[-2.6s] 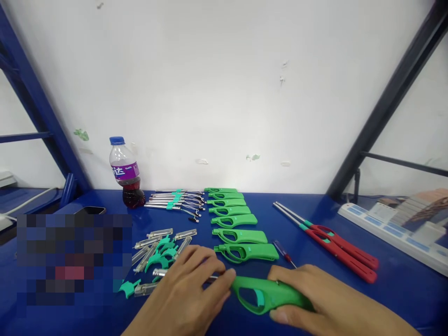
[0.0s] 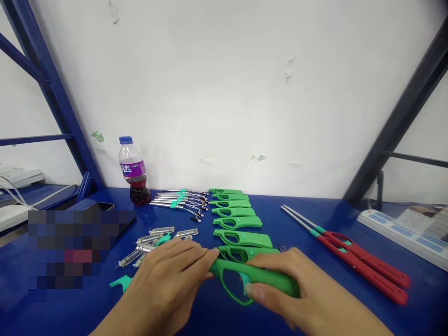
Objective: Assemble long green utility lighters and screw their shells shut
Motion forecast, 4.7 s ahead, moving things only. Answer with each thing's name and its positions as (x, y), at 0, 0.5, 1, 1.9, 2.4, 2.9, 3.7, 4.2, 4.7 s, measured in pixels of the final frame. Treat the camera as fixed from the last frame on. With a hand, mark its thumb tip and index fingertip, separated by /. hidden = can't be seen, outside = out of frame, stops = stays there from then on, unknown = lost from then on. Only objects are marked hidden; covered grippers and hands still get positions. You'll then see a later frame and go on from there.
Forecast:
long green utility lighter: (231, 271) (235, 266) (234, 277) (237, 308) stops
small purple-handled screwdriver: (283, 249) (283, 249) (283, 249) (283, 249) (283, 249) (286, 256) (308, 227) (289, 243) (279, 248)
left hand: (210, 259)/(222, 258) (215, 271)/(227, 255) (222, 279)/(216, 299) (182, 272)/(199, 272) (183, 256)/(189, 259) (192, 258)/(197, 266) (238, 273)/(247, 281) (248, 285)/(255, 293) (250, 288)/(256, 297)
right hand: (248, 287)/(247, 291) (264, 275)/(257, 256) (268, 287)/(260, 263) (291, 270)/(294, 272) (303, 273)/(311, 280) (297, 257)/(284, 233) (306, 223)/(306, 194) (289, 239)/(299, 214) (283, 243)/(291, 220)

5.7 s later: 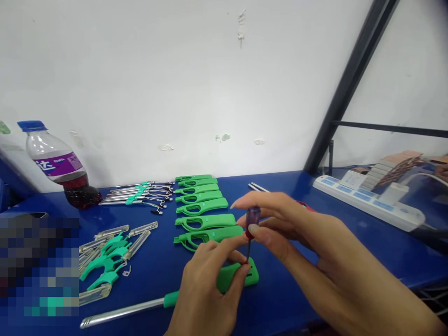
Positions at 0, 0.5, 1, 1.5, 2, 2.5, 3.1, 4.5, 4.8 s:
long green utility lighter: (179, 297) (182, 295) (181, 294) (161, 313) (153, 314) (149, 318) (148, 319) stops
small purple-handled screwdriver: (250, 233) (263, 236) (260, 234) (259, 235) (216, 254) (201, 253) (192, 254) (196, 260) (188, 260)
left hand: (237, 264)/(247, 241) (242, 264)/(252, 265) (243, 265)/(254, 261) (225, 292)/(235, 270) (213, 294)/(225, 272) (210, 293)/(221, 270) stops
right hand: (255, 228)/(227, 208) (255, 233)/(237, 236) (252, 230)/(241, 234) (241, 233)/(258, 235) (214, 236)/(206, 248) (214, 232)/(223, 236) (218, 242)/(204, 245) (213, 244)/(214, 246) (216, 247)/(210, 259)

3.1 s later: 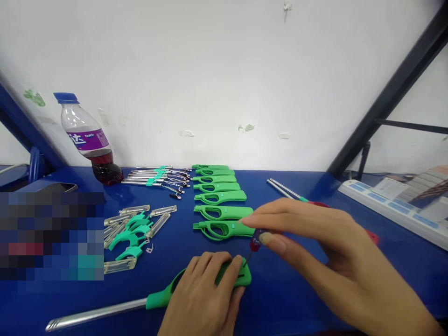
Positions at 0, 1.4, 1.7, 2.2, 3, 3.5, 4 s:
small purple-handled screwdriver: (255, 245) (259, 252) (254, 251) (259, 251) (254, 241) (257, 234) (257, 238)
right hand: (258, 234)/(244, 235) (252, 236)/(252, 237) (259, 239)/(248, 250) (251, 261)/(263, 241) (241, 230)/(239, 225) (242, 237)/(240, 231) (241, 240)/(237, 230)

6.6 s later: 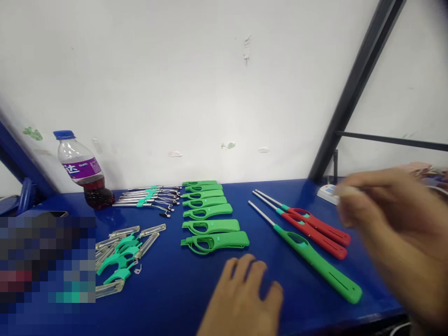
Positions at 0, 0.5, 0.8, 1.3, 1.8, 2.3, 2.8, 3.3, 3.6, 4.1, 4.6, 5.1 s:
small purple-handled screwdriver: hidden (245, 232) (242, 235) (244, 233) (259, 222) (260, 228) (260, 252) (249, 231) stops
green lighter shell half: (216, 244) (216, 244) (215, 249) (210, 252) (211, 252) (211, 252) (211, 252) (211, 251) (211, 264) (211, 274) stops
green lighter shell half: (219, 238) (219, 238) (218, 244) (216, 240) (249, 244) (249, 229) (238, 226) stops
metal nozzle tube with teal collar and wires: (140, 204) (140, 204) (140, 204) (140, 205) (140, 206) (140, 210) (138, 208) (136, 205) (142, 245) (154, 280) (154, 291) (159, 282)
left hand: (272, 293)/(278, 289) (154, 249)/(164, 244) (137, 220)/(143, 216) (141, 211)/(141, 201) (140, 212)/(140, 203) (142, 216)/(143, 206) unknown

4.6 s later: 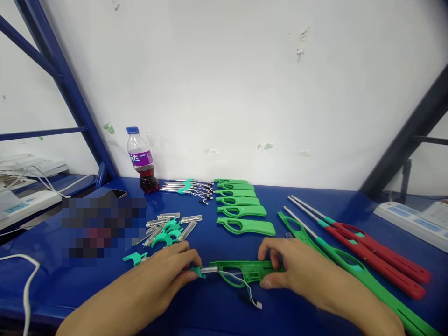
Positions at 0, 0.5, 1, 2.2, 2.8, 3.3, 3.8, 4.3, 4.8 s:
green lighter shell half: (244, 271) (246, 269) (252, 272) (253, 272) (252, 272) (253, 273) (256, 275) stops
metal nozzle tube with teal collar and wires: (198, 272) (201, 265) (206, 270) (213, 270) stops
left hand: (193, 270)/(198, 277) (197, 266)/(208, 266) (199, 265)/(213, 270) (203, 266)/(219, 275) (187, 281)/(219, 270) (196, 271)/(217, 268) stops
right hand: (268, 285)/(262, 268) (267, 286)/(261, 268) (278, 287)/(267, 269) (277, 288)/(268, 270) (276, 289)/(268, 270) (269, 281)/(266, 268) (253, 250)/(247, 248) (256, 247)/(256, 253) (256, 255)/(256, 261)

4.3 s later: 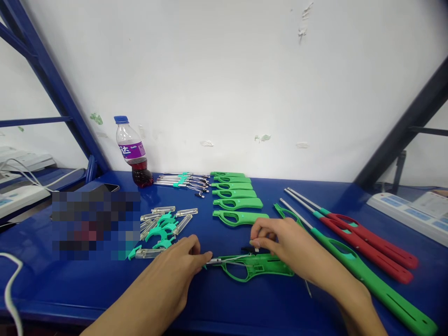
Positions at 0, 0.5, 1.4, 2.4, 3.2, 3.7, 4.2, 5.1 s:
metal nozzle tube with teal collar and wires: (209, 262) (209, 261) (218, 260) (208, 261) (209, 263) stops
left hand: (192, 262)/(214, 260) (192, 263)/(213, 261) (225, 259)/(238, 252) (224, 254)/(233, 262) (225, 256)/(236, 261) (226, 258)/(236, 264) (226, 260)/(235, 268) (227, 261)/(239, 268)
right hand: (252, 239)/(252, 245) (252, 247)/(252, 253) (254, 239)/(251, 238) (254, 241)/(254, 253) (256, 266)/(259, 272) (256, 272)/(263, 277) (256, 265)/(263, 272) (257, 268)/(262, 275)

